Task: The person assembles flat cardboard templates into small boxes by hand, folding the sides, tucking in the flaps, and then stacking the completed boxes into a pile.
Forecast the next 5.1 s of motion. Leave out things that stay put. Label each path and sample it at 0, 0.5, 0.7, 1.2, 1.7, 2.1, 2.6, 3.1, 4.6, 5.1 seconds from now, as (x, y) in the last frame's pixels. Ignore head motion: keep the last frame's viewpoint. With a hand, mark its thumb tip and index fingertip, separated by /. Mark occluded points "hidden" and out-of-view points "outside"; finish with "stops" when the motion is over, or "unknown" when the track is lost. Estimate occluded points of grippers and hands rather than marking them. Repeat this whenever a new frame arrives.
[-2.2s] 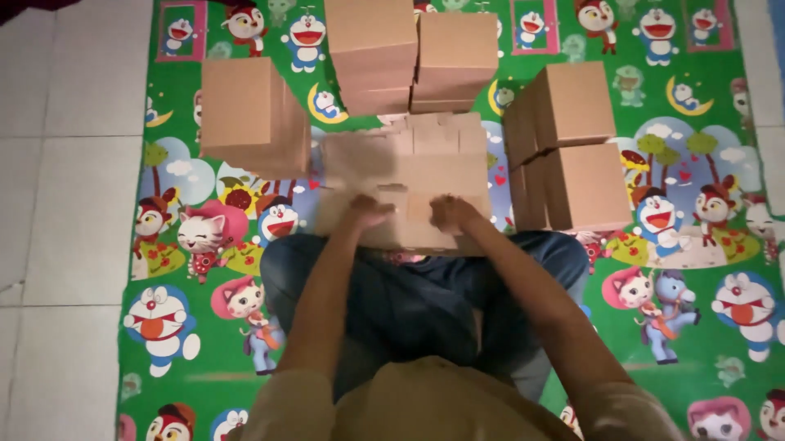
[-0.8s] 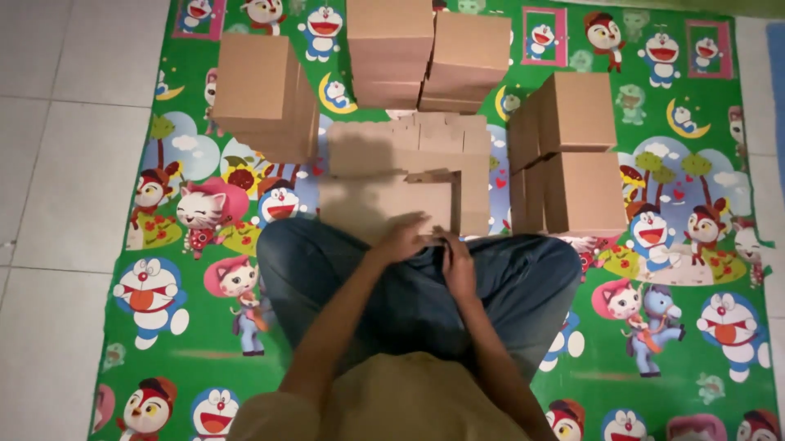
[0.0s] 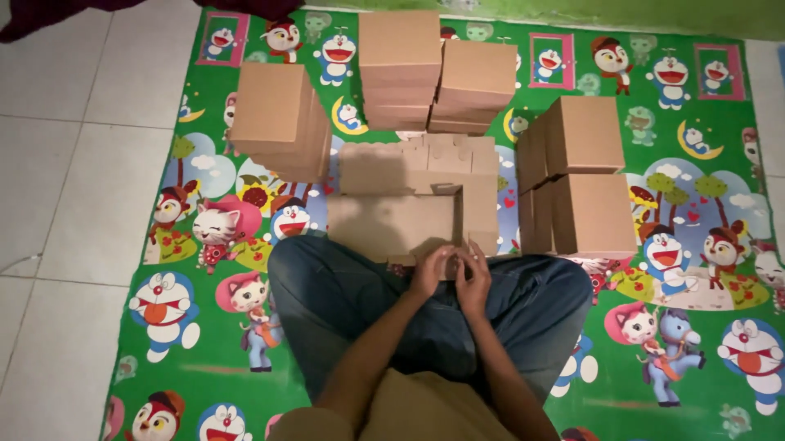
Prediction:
right hand: (459, 262)/(456, 248) (440, 262)/(452, 254) (444, 261)/(451, 252) (447, 261)/(468, 246) (443, 260)/(463, 244) (440, 260)/(459, 247) (443, 257)/(462, 243) (448, 252)/(451, 256) (441, 255)/(449, 260) (440, 253)/(446, 256)

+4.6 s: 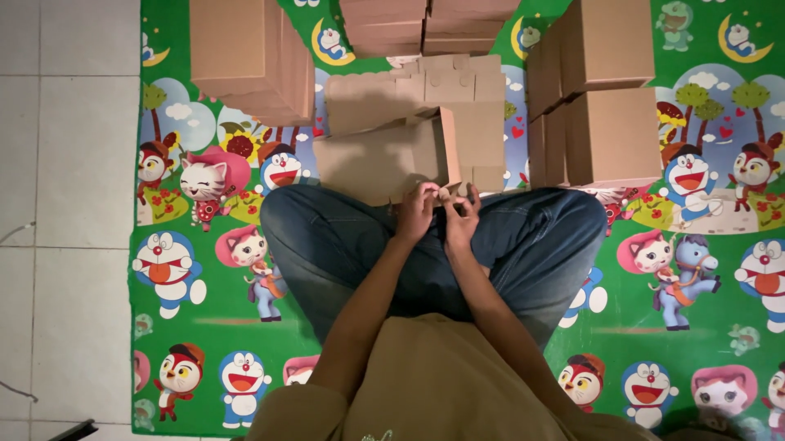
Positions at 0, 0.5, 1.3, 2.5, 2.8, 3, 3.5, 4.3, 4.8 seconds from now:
brown cardboard box template: (392, 158) (393, 159) (397, 165) (408, 175) (409, 173) (408, 173) (407, 167) stops
left hand: (433, 194)/(438, 189) (435, 191)/(440, 187) (437, 202)/(454, 189) (452, 221)/(455, 206) (452, 226)/(457, 202) (452, 224)/(458, 202) (447, 200)/(451, 195) (445, 206)/(455, 197) (444, 207)/(454, 200)
right hand: (443, 195)/(453, 200) (442, 193)/(448, 196) (446, 193)/(448, 198) (458, 222)/(462, 211) (460, 218)/(463, 208) (461, 215)/(461, 206) (456, 212)/(457, 213) (449, 207)/(452, 207) (448, 207)/(452, 206)

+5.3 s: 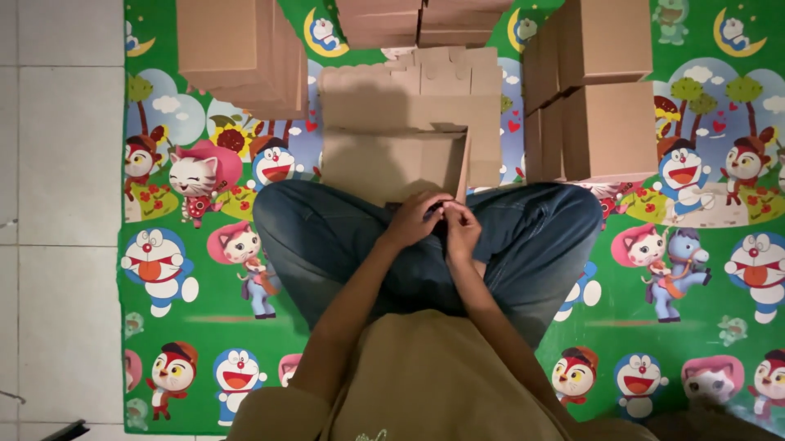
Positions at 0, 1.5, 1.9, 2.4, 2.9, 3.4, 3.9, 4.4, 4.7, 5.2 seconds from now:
brown cardboard box template: (400, 165) (487, 131) (418, 135) (399, 139) (401, 134) stops
left hand: (442, 209)/(451, 197) (427, 200)/(426, 189) (459, 215)/(451, 198) (422, 203)/(419, 199) (431, 205)/(428, 196) (432, 203)/(427, 197) (430, 203)/(427, 196) (426, 204)/(426, 195) (428, 206)/(424, 197) (421, 208)/(425, 194)
right hand: (445, 205)/(450, 202) (507, 186)/(514, 182) (456, 197)/(457, 195) (447, 197)/(452, 195) (430, 203)/(434, 200) (428, 201)/(432, 198) (430, 207)/(433, 202) (435, 206)/(436, 200) (433, 206)/(435, 201) (428, 205)/(431, 202)

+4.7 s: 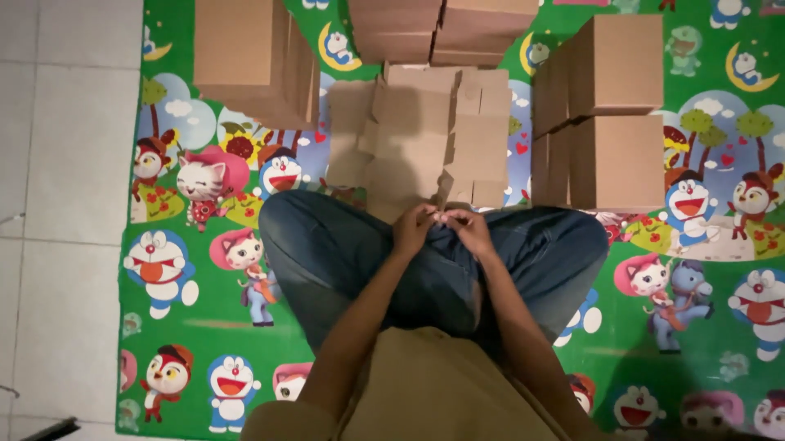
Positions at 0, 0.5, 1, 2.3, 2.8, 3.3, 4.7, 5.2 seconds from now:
brown cardboard box template: (411, 142) (412, 144) (412, 143) (426, 151) (426, 153) (429, 148) (404, 200) (409, 195)
left hand: (435, 218)/(432, 209) (428, 219)/(433, 206) (433, 213)/(433, 210) (439, 227)/(441, 212) (442, 229)/(444, 218) (471, 200)/(459, 185) (437, 211)/(434, 204) (436, 219)/(436, 215)
right hand: (441, 219)/(442, 214) (436, 218)/(439, 214) (435, 220)/(438, 215) (444, 201)/(454, 210) (460, 183)/(464, 183) (441, 211)/(449, 199) (440, 219)/(447, 218) (444, 215)/(446, 208)

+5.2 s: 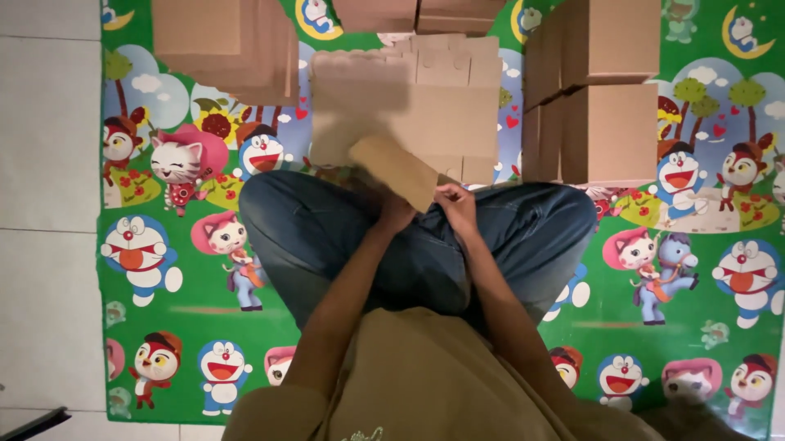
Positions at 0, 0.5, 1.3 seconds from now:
brown cardboard box template: (394, 175) (422, 140) (414, 215)
left hand: (423, 199)/(422, 195) (427, 193)/(428, 192) (437, 191)/(444, 175)
right hand: (430, 195)/(433, 187) (472, 197)/(465, 187) (461, 186)/(460, 197)

